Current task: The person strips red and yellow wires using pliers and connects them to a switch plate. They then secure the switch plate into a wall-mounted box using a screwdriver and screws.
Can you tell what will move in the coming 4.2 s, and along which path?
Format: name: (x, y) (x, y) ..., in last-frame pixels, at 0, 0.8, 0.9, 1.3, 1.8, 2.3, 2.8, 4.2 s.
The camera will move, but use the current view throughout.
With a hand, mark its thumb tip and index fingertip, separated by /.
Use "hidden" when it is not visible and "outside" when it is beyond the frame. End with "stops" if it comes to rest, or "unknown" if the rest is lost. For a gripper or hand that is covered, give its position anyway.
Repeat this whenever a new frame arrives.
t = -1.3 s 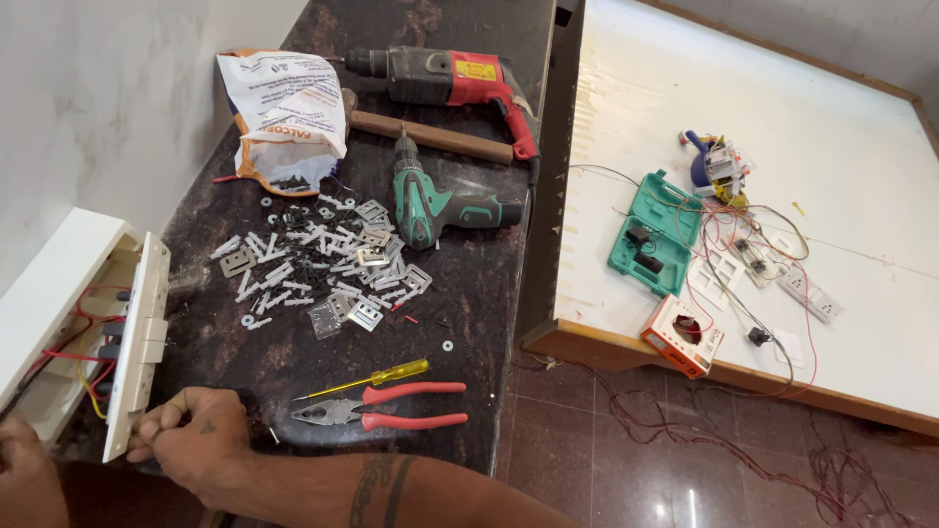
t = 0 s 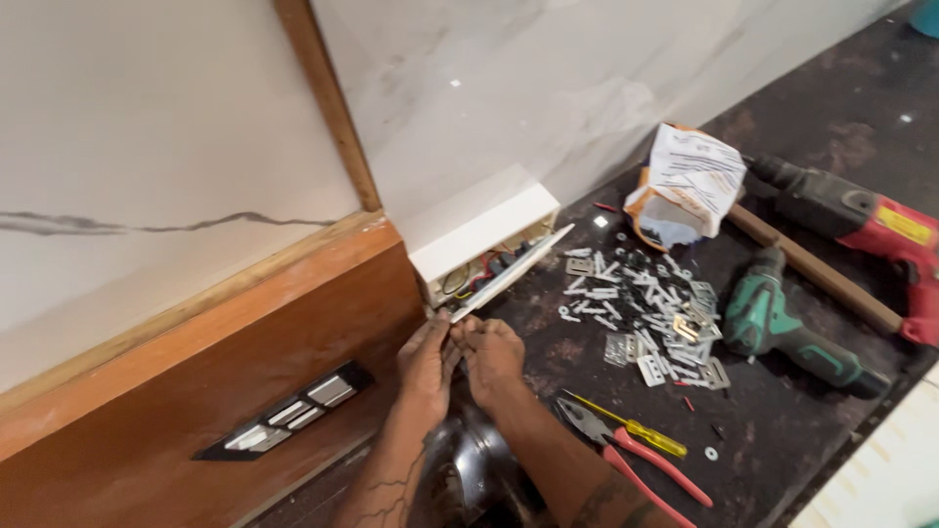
left hand: (443, 306)/(456, 307) (439, 310)/(443, 299) (439, 310)/(442, 299) (438, 307)/(440, 302) (440, 308)/(443, 302) (441, 305)/(444, 307) (438, 288)/(459, 316) (433, 290)/(455, 310)
right hand: (464, 324)/(484, 327) (459, 313)/(473, 319) (459, 311)/(472, 318) (459, 310)/(473, 318) (462, 310)/(476, 317) (458, 307)/(461, 304) (457, 304)/(448, 327) (449, 299)/(446, 318)

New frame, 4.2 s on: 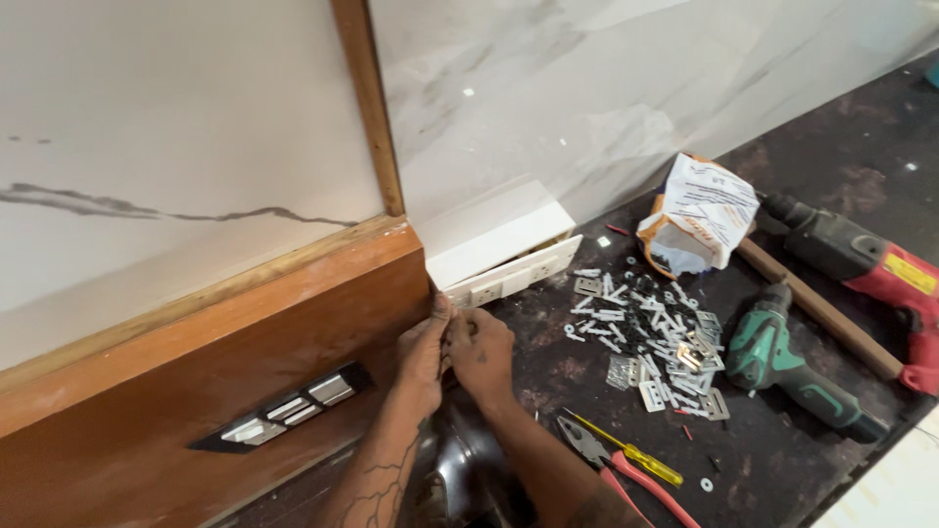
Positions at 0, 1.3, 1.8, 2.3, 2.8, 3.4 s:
yellow screwdriver: (631, 452) (631, 452) (586, 434) (507, 378) (497, 374) (480, 363)
left hand: (442, 297)/(462, 318) (455, 316)/(460, 314) (495, 363)/(500, 362) (461, 313)/(468, 306) stops
right hand: (456, 308)/(452, 326) (734, 377)/(766, 337) (585, 426)/(599, 422) (485, 369)/(490, 358) (480, 367)/(485, 356) (477, 358)/(467, 363)

